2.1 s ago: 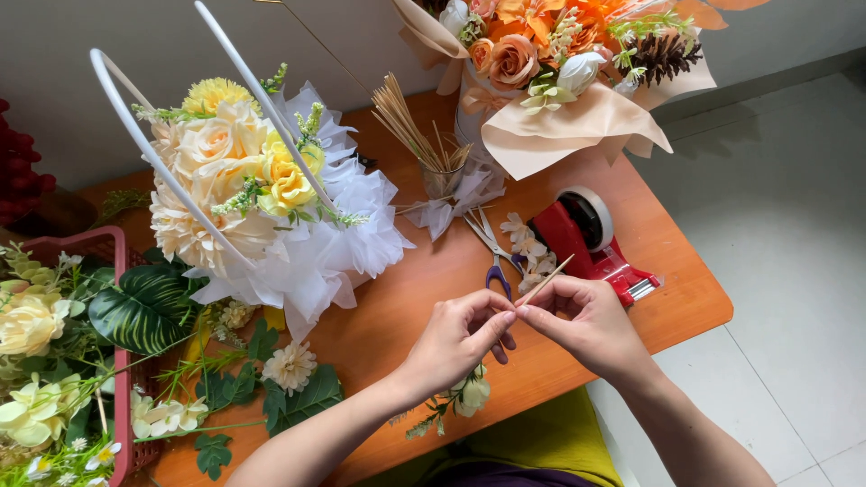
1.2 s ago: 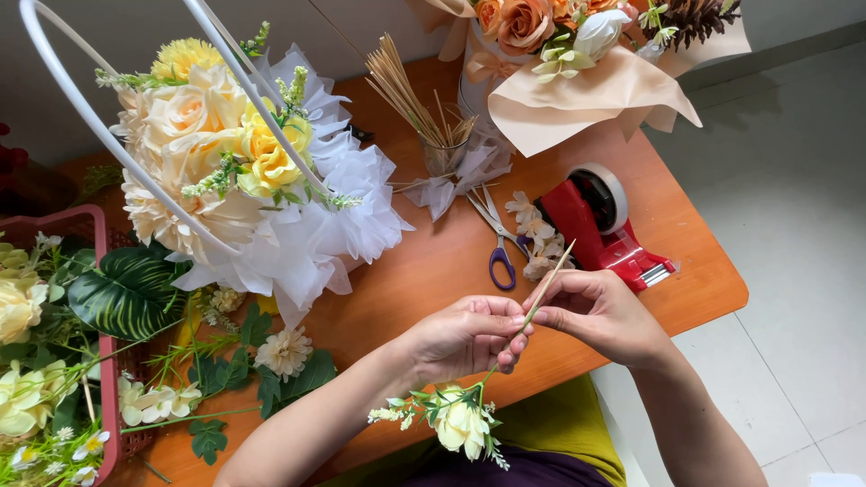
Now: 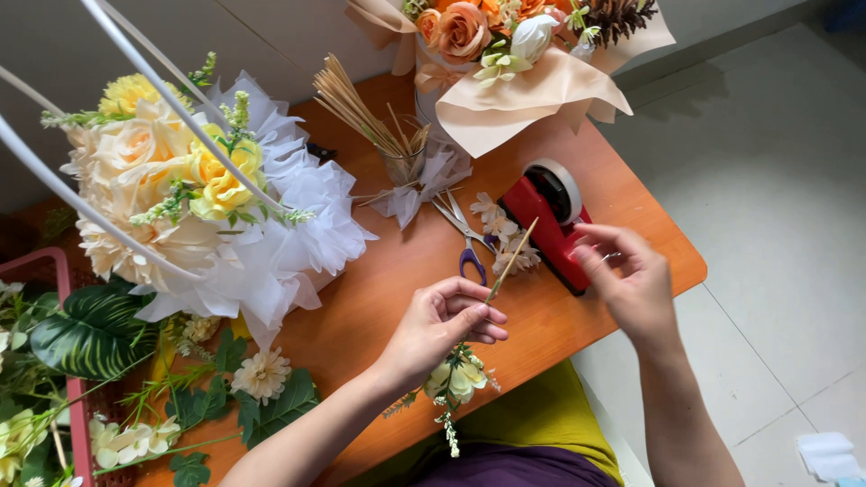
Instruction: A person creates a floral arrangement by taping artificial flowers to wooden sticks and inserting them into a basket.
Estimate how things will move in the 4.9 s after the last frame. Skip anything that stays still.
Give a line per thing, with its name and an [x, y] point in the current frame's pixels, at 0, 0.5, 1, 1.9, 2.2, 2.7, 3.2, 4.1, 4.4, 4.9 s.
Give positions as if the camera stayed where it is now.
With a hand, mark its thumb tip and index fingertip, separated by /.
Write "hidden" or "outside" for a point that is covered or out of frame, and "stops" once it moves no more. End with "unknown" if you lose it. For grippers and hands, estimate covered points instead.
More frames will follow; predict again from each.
left hand: [485, 307]/[495, 295] [480, 304]/[488, 292] [485, 310]/[488, 304] [489, 308]/[490, 303] [490, 308]/[491, 302] [488, 308]/[493, 304] [493, 312]/[498, 304] [493, 310]/[499, 300] [490, 306]/[500, 306] [488, 317]/[492, 323]
right hand: [577, 254]/[576, 231] [620, 230]/[610, 235] [613, 233]/[608, 251] [631, 267]/[626, 283] [632, 267]/[625, 283] [624, 269]/[619, 277] [546, 318]/[537, 324] [502, 303]/[501, 314] [498, 300]/[502, 314] [500, 314]/[498, 316]

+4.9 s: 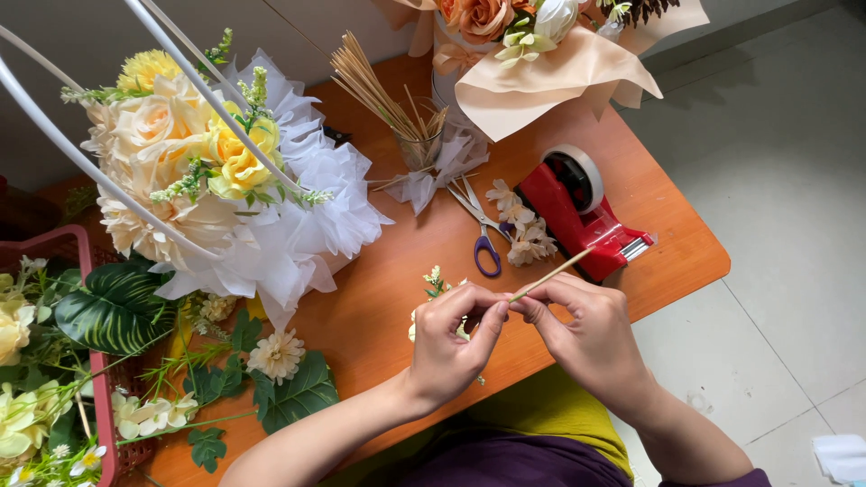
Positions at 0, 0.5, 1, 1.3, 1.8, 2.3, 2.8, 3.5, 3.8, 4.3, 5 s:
pale yellow flower sprig with wooden stick: [484, 308] [485, 317] [490, 307] [497, 303] [485, 320] [483, 348] [487, 333] [487, 326] [486, 331] [490, 344] [482, 333]
left hand: [504, 302]/[508, 309] [506, 309]/[509, 315] [500, 293]/[516, 270] [511, 298]/[523, 283] [504, 294]/[507, 298] [510, 309]/[511, 317] [516, 312]/[516, 323] [505, 300]/[513, 301] [511, 302]/[517, 304] [514, 308]/[518, 310] [508, 310]/[513, 292]
right hand: [517, 300]/[515, 302] [522, 305]/[530, 258] [538, 291]/[530, 284] [537, 279]/[531, 276] [520, 293]/[519, 278] [521, 314]/[509, 308] [521, 318]/[512, 318] [517, 299]/[515, 301] [522, 299]/[519, 300] [519, 314]/[510, 304] [519, 313]/[513, 304]

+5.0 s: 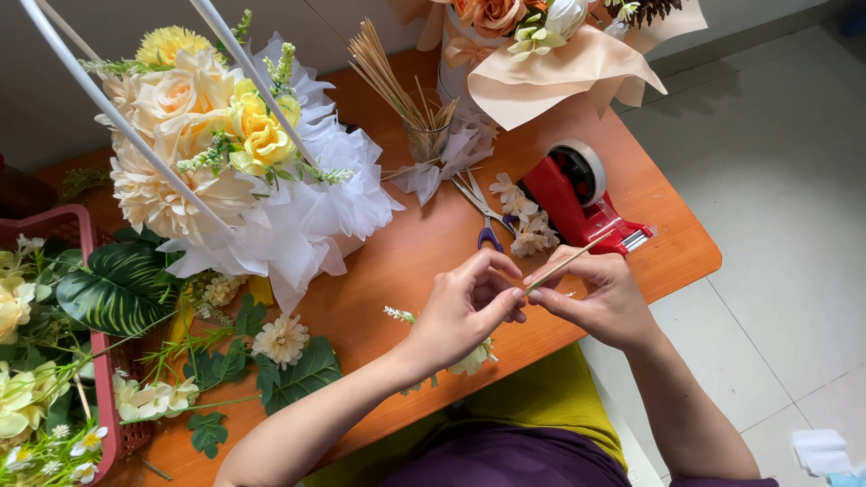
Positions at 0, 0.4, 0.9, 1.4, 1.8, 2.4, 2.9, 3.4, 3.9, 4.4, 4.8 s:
pale yellow flower sprig with wooden stick: [492, 315] [494, 310] [493, 318] [494, 342] [491, 331] [483, 308] [486, 323] [491, 286] [486, 291] [487, 297] [488, 311]
left hand: [518, 292]/[522, 276] [516, 289]/[519, 289] [514, 292]/[516, 302] [518, 309]/[519, 323] [518, 299]/[523, 312] [515, 289]/[513, 299] [512, 297]/[515, 306] [513, 294]/[518, 272] [509, 282]/[520, 282] [506, 281]/[516, 287] [509, 291]/[512, 296]
right hand: [529, 296]/[524, 287] [524, 292]/[522, 287] [524, 296]/[519, 292] [522, 314]/[523, 311] [526, 303]/[527, 298] [521, 299]/[517, 288] [522, 301]/[516, 288] [531, 287]/[528, 278] [528, 284]/[525, 279] [522, 282]/[525, 281] [518, 283]/[521, 268]

